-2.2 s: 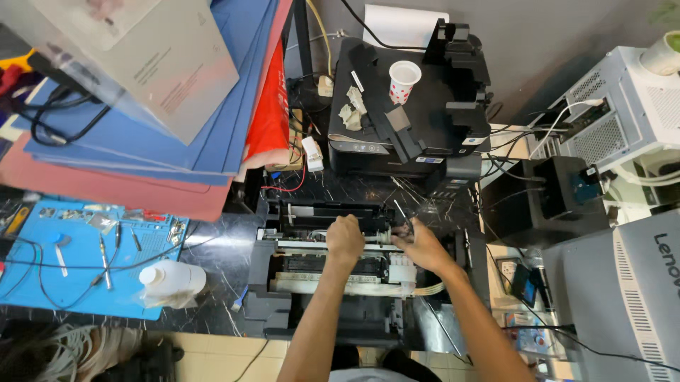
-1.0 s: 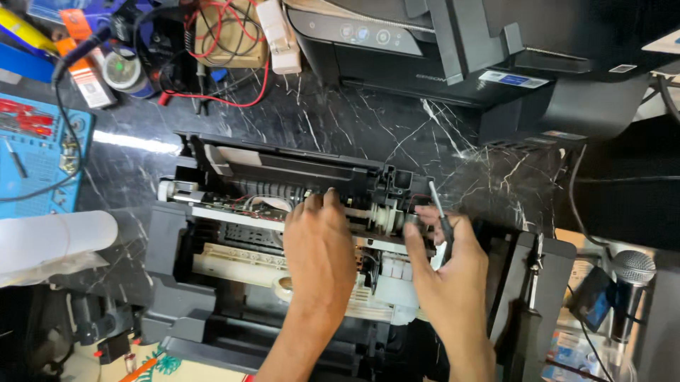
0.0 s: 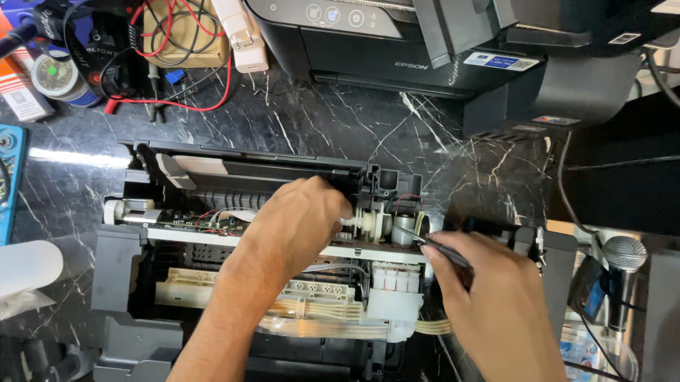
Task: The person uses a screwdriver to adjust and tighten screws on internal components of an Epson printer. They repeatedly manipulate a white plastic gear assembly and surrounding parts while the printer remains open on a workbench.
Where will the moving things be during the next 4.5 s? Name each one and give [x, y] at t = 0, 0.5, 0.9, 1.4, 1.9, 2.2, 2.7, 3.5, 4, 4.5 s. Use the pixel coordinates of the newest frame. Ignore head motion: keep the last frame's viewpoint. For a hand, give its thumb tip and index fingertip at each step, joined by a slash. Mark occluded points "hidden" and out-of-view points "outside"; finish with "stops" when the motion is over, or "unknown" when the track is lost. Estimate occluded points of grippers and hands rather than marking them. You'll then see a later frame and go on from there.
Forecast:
small black-handled screwdriver: [438, 248] [421, 231] [416, 224] [414, 221] [401, 225] [395, 222] [401, 216] hidden hidden hidden
left hand: [326, 220]/[342, 221] [333, 222]/[344, 225] [332, 222]/[345, 235] [321, 223]/[349, 231] [333, 227]/[345, 229] [334, 221]/[341, 233] [332, 219]/[341, 242] [321, 226]/[343, 233] stops
right hand: [431, 254]/[433, 241] [419, 240]/[418, 229] [419, 231]/[429, 242] [420, 232]/[432, 231] [410, 236]/[426, 241] [404, 228]/[419, 235] [416, 223]/[420, 224] [396, 214]/[423, 226] [397, 211]/[419, 215] [397, 215]/[415, 223]

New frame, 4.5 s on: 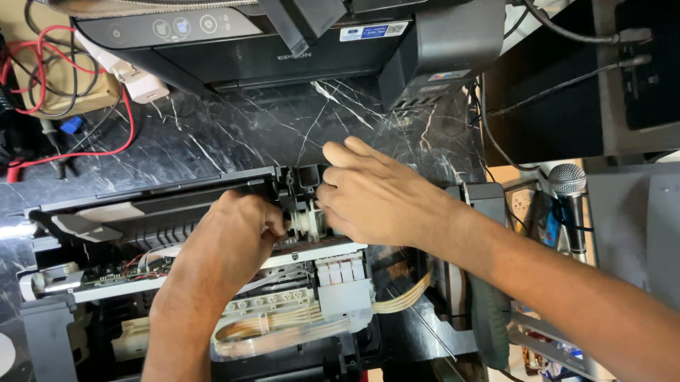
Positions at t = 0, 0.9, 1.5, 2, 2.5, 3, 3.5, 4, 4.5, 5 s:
small black-handled screwdriver: hidden hidden hidden hidden hidden hidden hidden [375, 226] [340, 229] [328, 232]
right hand: [321, 206]/[344, 209] [382, 234]/[344, 214] [396, 221]/[355, 216] [385, 238]/[333, 211] [388, 231]/[337, 207] [329, 231]/[348, 214] [297, 270]/[342, 255] [370, 240]/[381, 215] [352, 248]/[352, 226] [334, 249]/[341, 233]

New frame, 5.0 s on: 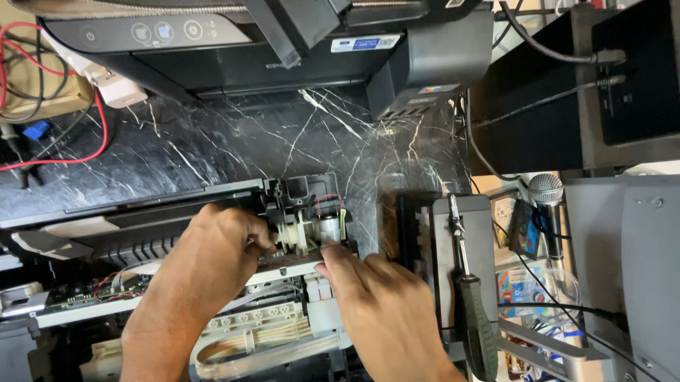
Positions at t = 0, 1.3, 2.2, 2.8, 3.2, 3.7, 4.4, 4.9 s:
small black-handled screwdriver: [317, 249] [320, 253] [345, 267] [360, 203] [297, 171] hidden hidden hidden
opened printer chassis: [186, 297] [186, 297] [186, 297] [186, 297] [177, 324] [195, 323] [190, 332] [187, 326]
left hand: [252, 248]/[271, 249] [252, 244]/[277, 245] [261, 237]/[269, 233] [262, 232]/[266, 222] [253, 240]/[244, 226] [263, 239]/[267, 238] [121, 270]/[89, 244] [160, 243]/[135, 189]
right hand: [323, 267]/[331, 250] [326, 267]/[332, 249] [330, 265]/[328, 248] [347, 212]/[362, 199] [237, 220]/[297, 194] [257, 230]/[300, 200] [251, 222]/[226, 155] [253, 214]/[238, 167]

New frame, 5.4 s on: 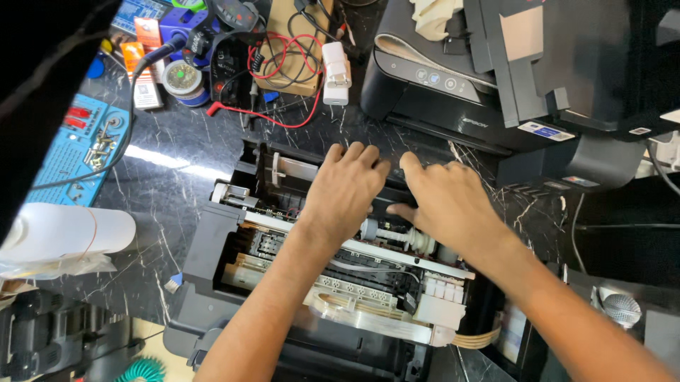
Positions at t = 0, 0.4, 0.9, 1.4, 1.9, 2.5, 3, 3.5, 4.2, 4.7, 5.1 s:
small black-handled screwdriver: hidden [438, 202] [513, 201] [493, 257] [477, 249] [477, 232] [488, 229] [479, 236] [481, 230] [484, 228] [477, 231]
opened printer chassis: [324, 271] [318, 262] [334, 251] stops
white plastic gear assembly: [418, 241] [418, 241] [418, 241] [416, 240] [414, 241] [404, 242] [406, 241] [408, 241] [406, 240] [407, 239] [400, 242]
left hand: [365, 208]/[381, 168] [362, 201]/[386, 177] [399, 216]/[415, 219] [375, 228]/[384, 233] [377, 223]/[382, 233] [378, 241]/[371, 230] [369, 231]/[377, 231] [359, 230]/[374, 233] [371, 231]/[375, 234] [380, 237]/[374, 232] [370, 239]/[371, 234]
right hand: [398, 213]/[413, 174] [414, 225]/[422, 197] [492, 193]/[492, 228] [477, 254]/[472, 240] [470, 248]/[462, 238] [473, 234]/[464, 233] [481, 228]/[472, 228] [468, 237]/[468, 237] [477, 233]/[470, 230] [478, 226]/[468, 229] [467, 229]/[459, 228]

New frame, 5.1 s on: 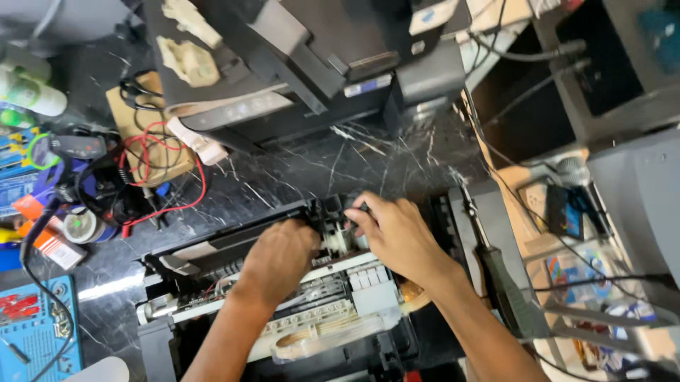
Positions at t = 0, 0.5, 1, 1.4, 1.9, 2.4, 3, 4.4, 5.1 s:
small black-handled screwdriver: [361, 209] [356, 229] [360, 251] [362, 252] [370, 238] [367, 239] [366, 235] [364, 243] [404, 229]
right hand: [348, 215]/[349, 214] [348, 239]/[343, 236] [356, 259]/[350, 246] [364, 262]/[356, 245] [365, 242]/[358, 233] [370, 242]/[359, 236] [379, 242]/[360, 231] [363, 248]/[359, 238] [398, 234]/[403, 230]

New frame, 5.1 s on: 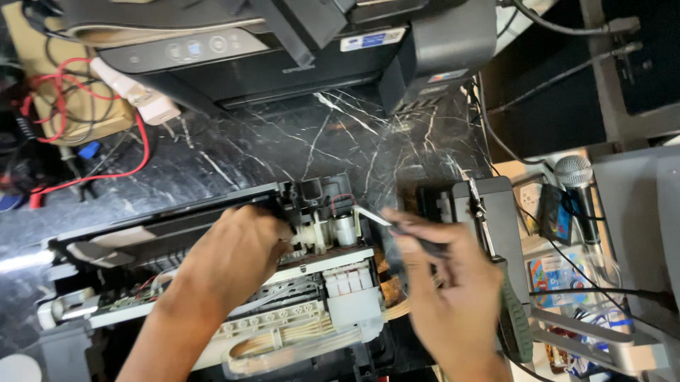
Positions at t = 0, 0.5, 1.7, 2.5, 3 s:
small black-handled screwdriver: [409, 235] [457, 258] hidden hidden hidden
large green-handled screwdriver: [505, 281] [505, 281] [505, 286] [491, 245] [478, 254]
white plastic gear assembly: [313, 233] [309, 241] [340, 364] [322, 239] [340, 235]
left hand: [285, 248]/[279, 252] [289, 244]/[283, 262] outside/[399, 357] [286, 252]/[304, 236] [312, 247]/[312, 248]
right hand: [401, 240]/[407, 236] [448, 266]/[468, 269] [495, 310]/[517, 288] [469, 265]/[488, 230] [458, 260]/[471, 243]

